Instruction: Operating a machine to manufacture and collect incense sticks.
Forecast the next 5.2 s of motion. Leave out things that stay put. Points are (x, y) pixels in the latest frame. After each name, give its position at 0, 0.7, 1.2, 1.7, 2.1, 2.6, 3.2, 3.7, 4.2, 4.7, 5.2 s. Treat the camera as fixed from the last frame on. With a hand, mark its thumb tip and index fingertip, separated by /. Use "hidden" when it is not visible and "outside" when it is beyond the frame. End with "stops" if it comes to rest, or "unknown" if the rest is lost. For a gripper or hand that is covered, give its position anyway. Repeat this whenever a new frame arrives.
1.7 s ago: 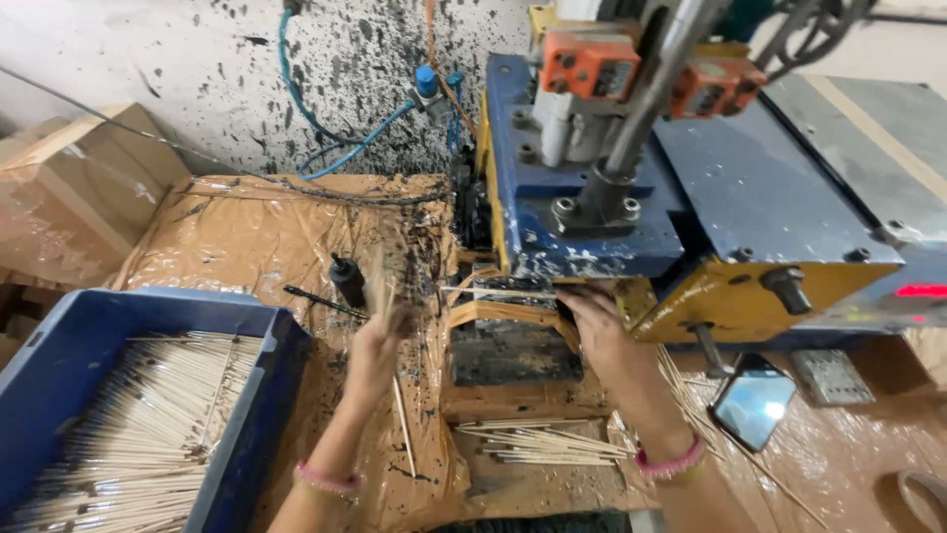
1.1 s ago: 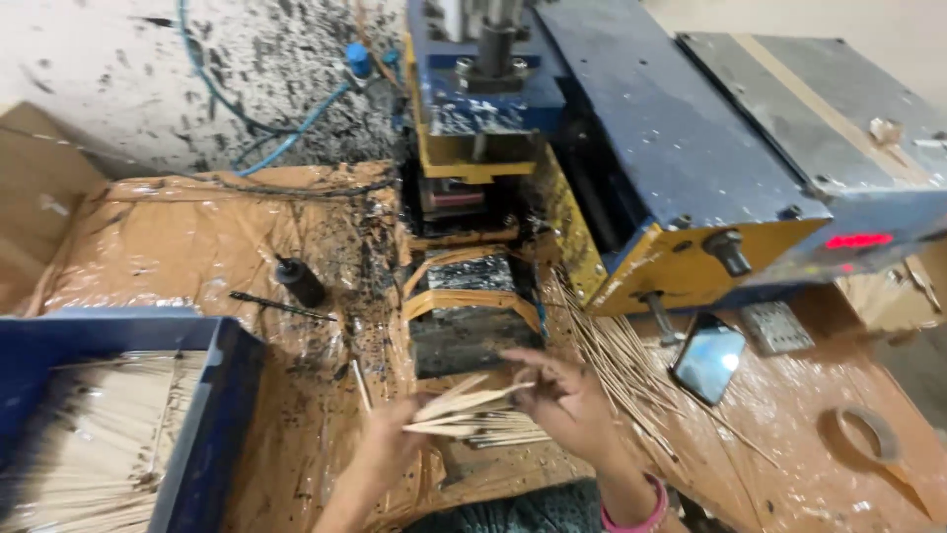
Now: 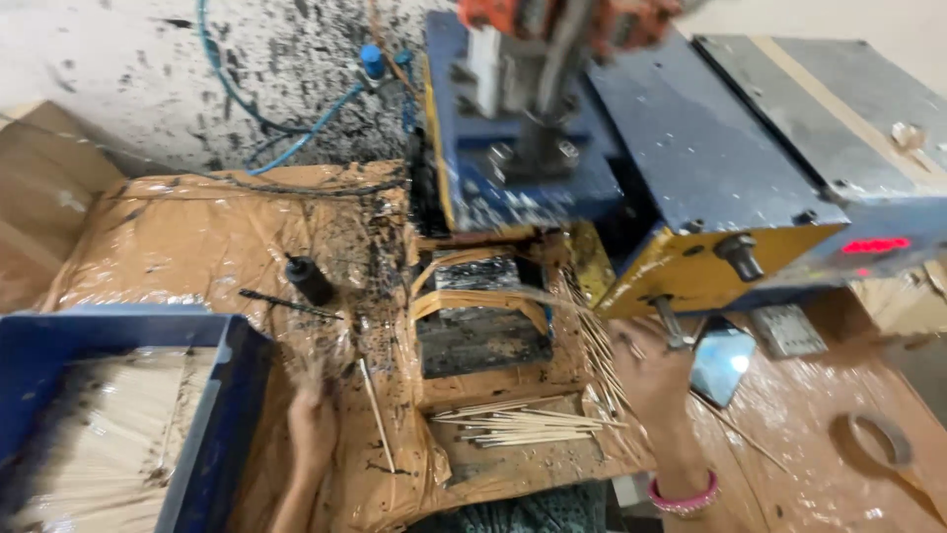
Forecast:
small bundle of wooden sticks: (312, 363) (362, 255) (373, 231) (369, 347) (373, 274) (372, 231) (333, 330) (380, 266) (376, 233) (325, 342) (401, 283)
single wooden stick: hidden (447, 294) (440, 276) hidden hidden hidden hidden hidden hidden hidden hidden
single wooden stick: hidden hidden hidden hidden (468, 311) (440, 273) hidden hidden hidden hidden hidden
single wooden stick: hidden hidden hidden hidden hidden hidden hidden (451, 301) (436, 279) hidden hidden
left hand: (315, 395)/(323, 361) (384, 300)/(392, 317) (410, 270)/(411, 291) (385, 375)/(395, 388) (383, 319)/(393, 334) (403, 266)/(408, 285) (356, 358)/(368, 361) (380, 307)/(393, 321) (403, 268)/(406, 283) (344, 374)/(348, 361) (393, 325)/(405, 339)
right hand: (617, 333)/(617, 321) (522, 302)/(508, 286) (540, 289)/(539, 284) (644, 359)/(653, 326) (536, 315)/(523, 303) (535, 286)/(528, 274) (654, 349)/(662, 328) (523, 308)/(512, 291) (547, 298)/(549, 309) (656, 355)/(662, 334) (528, 315)/(520, 303)

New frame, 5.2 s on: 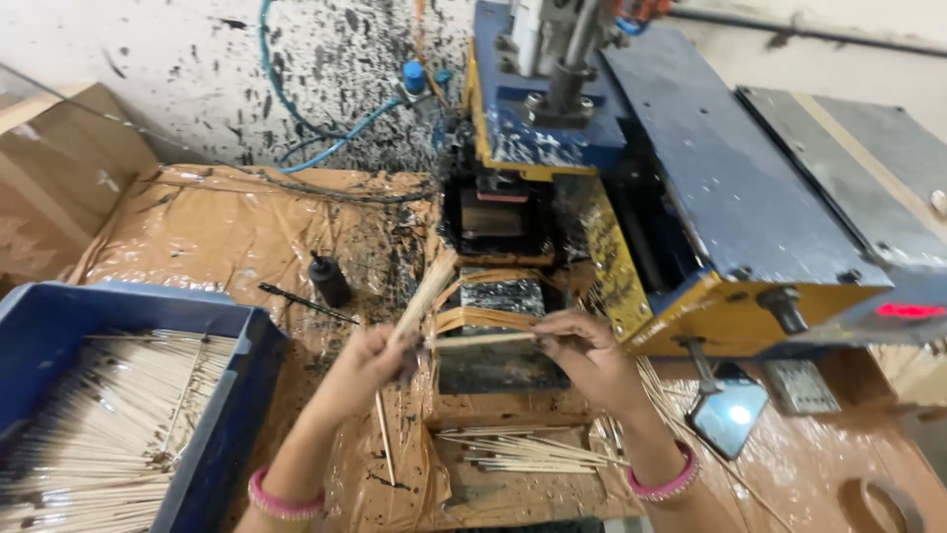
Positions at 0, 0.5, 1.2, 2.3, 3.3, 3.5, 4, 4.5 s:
small bundle of wooden sticks: (422, 299) (405, 249) (444, 417) (369, 281) (437, 250) (429, 248) (394, 324) (465, 311)
single wooden stick: (484, 339) (457, 297) hidden hidden hidden hidden hidden hidden
single wooden stick: hidden hidden hidden hidden (487, 301) (465, 299) hidden hidden
left hand: (409, 341)/(420, 356) (429, 289)/(429, 306) (403, 441)/(413, 429) (371, 324)/(384, 313) (431, 292)/(429, 307) (425, 290)/(425, 306) (362, 375)/(374, 380) (401, 307)/(406, 326)
right hand: (546, 346)/(540, 333) (553, 326)/(553, 305) (559, 435)/(540, 395) (591, 360)/(580, 333) (559, 314)/(535, 291) (563, 330)/(555, 310) (661, 385)/(664, 370) (534, 327)/(517, 306)

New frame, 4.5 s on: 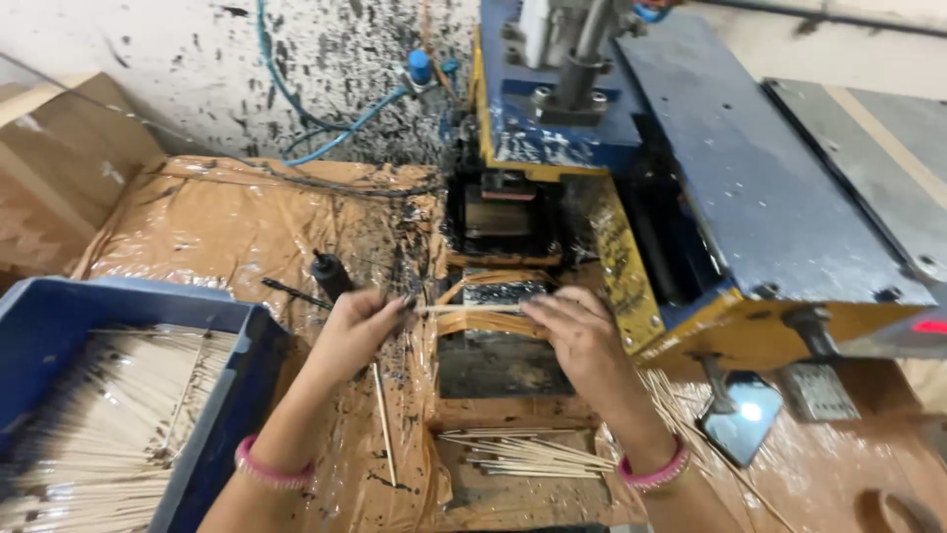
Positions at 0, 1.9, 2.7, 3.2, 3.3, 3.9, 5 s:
large bundle of wooden sticks: hidden (278, 346) (342, 428) (412, 403) (407, 397) (359, 241) (377, 238)
single wooden stick: hidden hidden hidden (477, 403) (481, 402) (454, 296) (440, 293)
left hand: (405, 302)/(410, 322) (247, 420)/(227, 400) (355, 450)/(346, 426) (418, 447)/(423, 421) (418, 443)/(422, 415) (400, 294)/(404, 285) (413, 288)/(417, 278)
right hand: (543, 327)/(525, 304) (418, 451)/(406, 377) (311, 462)/(313, 423) (510, 398)/(497, 379) (518, 394)/(509, 377) (552, 328)/(548, 328) (564, 322)/(556, 296)

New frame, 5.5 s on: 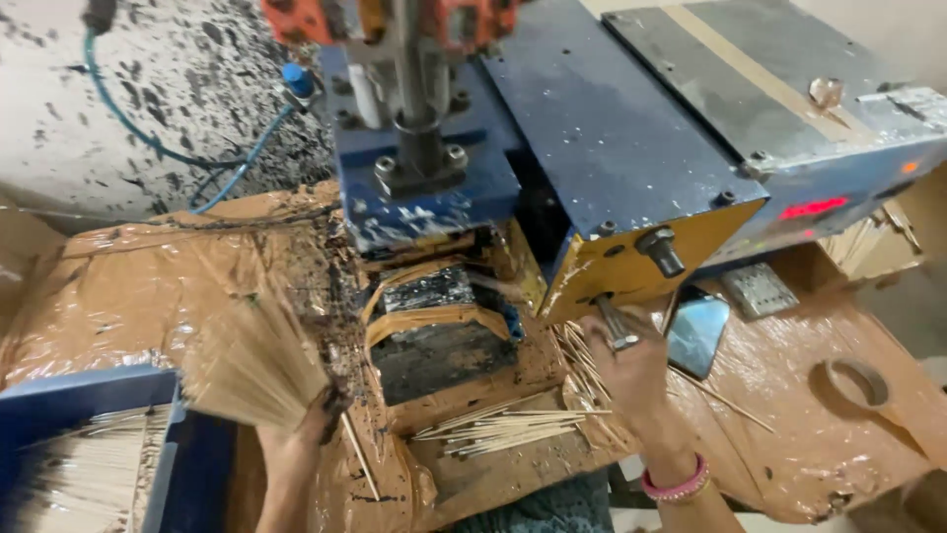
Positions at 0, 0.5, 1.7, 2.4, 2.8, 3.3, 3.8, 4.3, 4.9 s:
large bundle of wooden sticks: (263, 367) (353, 374) (288, 414) (297, 268) (287, 281) (340, 420) (282, 271) (291, 274) (412, 413)
single wooden stick: hidden hidden hidden (418, 303) (386, 311) hidden hidden hidden hidden
single wooden stick: hidden hidden hidden hidden hidden (438, 381) (402, 305) (386, 310) hidden
left hand: (320, 395)/(316, 374) (373, 436)/(372, 379) (351, 444)/(352, 421) (346, 328)/(349, 307) (343, 335)/(343, 315) (372, 458)/(378, 436) (334, 327)/(332, 305) (344, 335)/(348, 315) (394, 444)/(394, 412)
right hand: (588, 334)/(580, 319) (500, 359)/(489, 346) (596, 364)/(602, 347) (494, 310)/(478, 289) (507, 304)/(491, 294) (583, 377)/(575, 347) (485, 309)/(455, 289) (522, 309)/(525, 318) (538, 392)/(510, 363)

